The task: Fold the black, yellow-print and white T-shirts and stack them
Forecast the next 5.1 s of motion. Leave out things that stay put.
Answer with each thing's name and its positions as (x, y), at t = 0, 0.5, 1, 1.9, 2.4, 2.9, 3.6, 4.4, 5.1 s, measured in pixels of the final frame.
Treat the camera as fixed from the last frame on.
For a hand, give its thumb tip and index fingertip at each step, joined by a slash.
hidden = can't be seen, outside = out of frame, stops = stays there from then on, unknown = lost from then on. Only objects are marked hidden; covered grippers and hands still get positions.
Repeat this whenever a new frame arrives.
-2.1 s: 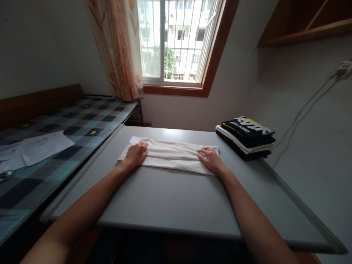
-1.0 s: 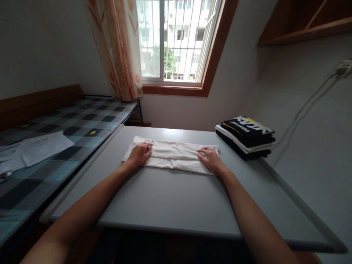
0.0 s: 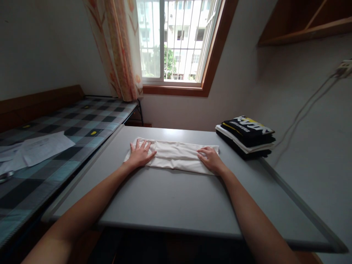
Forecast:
white T-shirt: (174, 155) (174, 155) (176, 156) (176, 156) (179, 155) (179, 154) (170, 154) (164, 154) (162, 154)
left hand: (155, 153)/(151, 144) (156, 148)/(155, 143) (157, 141)/(156, 140) (147, 152)/(148, 144) (149, 156)/(148, 146) (149, 156)/(148, 146) (148, 156)/(148, 147) (148, 158)/(149, 147) (149, 159)/(151, 149)
right hand: (198, 155)/(196, 153) (198, 154)/(196, 153) (198, 155)/(196, 153) (187, 156)/(187, 147) (212, 144)/(218, 145) unknown

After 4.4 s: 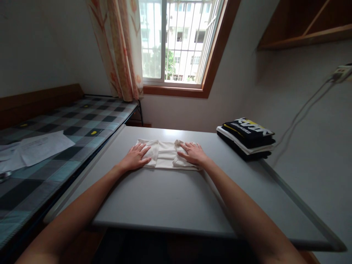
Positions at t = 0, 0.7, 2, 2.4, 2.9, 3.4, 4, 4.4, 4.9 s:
left hand: (150, 159)/(151, 148) (152, 160)/(154, 150) (161, 149)/(160, 152) (164, 148)/(165, 147) (168, 154)/(169, 152) stops
right hand: (177, 153)/(179, 144) (173, 154)/(175, 147) (175, 154)/(176, 148) (175, 154)/(175, 148) (176, 154)/(178, 148) (176, 153)/(177, 147) (175, 146)/(176, 144) (170, 148)/(172, 147) (168, 149)/(171, 147)

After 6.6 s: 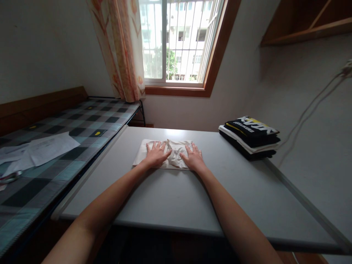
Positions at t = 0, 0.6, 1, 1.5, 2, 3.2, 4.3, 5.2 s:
white T-shirt: (169, 155) (168, 155) (167, 154) (166, 155) (166, 154) (165, 156) (162, 151) (163, 152)
left hand: (169, 150)/(166, 143) (162, 154)/(161, 145) (165, 158)/(165, 147) (152, 147)/(151, 142) (146, 145)/(141, 148) (160, 146)/(164, 148) (157, 146)/(159, 147) (160, 148)/(160, 148)
right hand: (181, 153)/(186, 146) (180, 152)/(184, 145) (165, 164)/(167, 151) (180, 150)/(180, 147) (190, 152)/(192, 155) (175, 152)/(173, 150) (175, 157)/(170, 146) (173, 160)/(168, 158)

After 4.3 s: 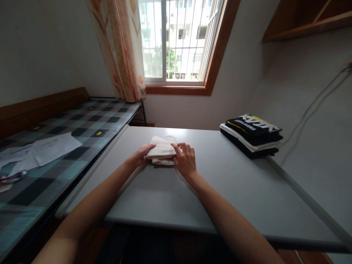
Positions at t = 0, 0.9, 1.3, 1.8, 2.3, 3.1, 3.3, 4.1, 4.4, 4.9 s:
white T-shirt: (163, 150) (164, 151) (161, 147) (175, 142) (172, 144) (174, 152) (172, 151) (169, 150) (169, 149) (233, 121)
left hand: (158, 145)/(160, 146) (161, 147)/(161, 147) (155, 142)/(151, 132) (176, 148)/(182, 144) (164, 154)/(167, 151) (168, 153)/(169, 146) (170, 156)/(172, 146) (151, 140)/(156, 143) (150, 139)/(156, 142) (153, 140)/(157, 144)
right hand: (176, 156)/(171, 145) (173, 159)/(169, 157) (173, 157)/(169, 152) (187, 149)/(187, 139) (185, 154)/(180, 149) (179, 149)/(183, 158) (176, 146)/(176, 142) (172, 164)/(169, 157) (177, 155)/(171, 148) (234, 114)/(232, 108)

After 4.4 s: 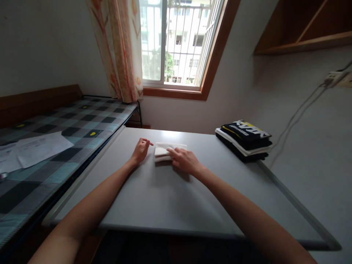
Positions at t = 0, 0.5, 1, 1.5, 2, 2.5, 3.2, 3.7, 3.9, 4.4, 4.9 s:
white T-shirt: (168, 153) (230, 127) (251, 128) stops
left hand: (148, 141)/(153, 145) (151, 142)/(154, 146) (154, 145)/(155, 148) (160, 153)/(161, 150) (164, 158)/(160, 147) (163, 158)/(160, 147) unknown
right hand: (175, 158)/(169, 151) (231, 120)/(228, 114) (237, 130)/(236, 128) (200, 149)/(200, 146) (191, 156)/(193, 148) (191, 157)/(193, 148) unknown

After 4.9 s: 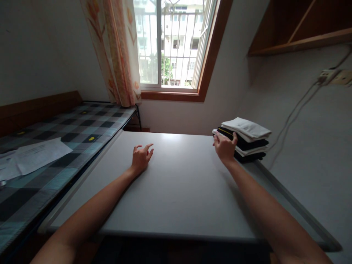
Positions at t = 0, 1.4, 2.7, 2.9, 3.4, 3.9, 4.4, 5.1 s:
white T-shirt: (247, 128) (200, 134) (160, 152) (164, 149) (163, 155) (169, 154) (167, 154) (169, 161)
left hand: (151, 150)/(153, 145) (150, 152)/(154, 150) (153, 151)/(156, 145) (159, 159)/(164, 151) (156, 153)/(158, 153) (112, 137)/(107, 131) (151, 156)/(153, 144) (159, 164)/(152, 167)
right hand: (216, 138)/(214, 133) (207, 121)/(211, 124) (165, 137)/(165, 139) (180, 133)/(180, 133) (168, 156)/(165, 150) (213, 139)/(210, 134) (181, 151)/(177, 148) (174, 144)/(174, 142)

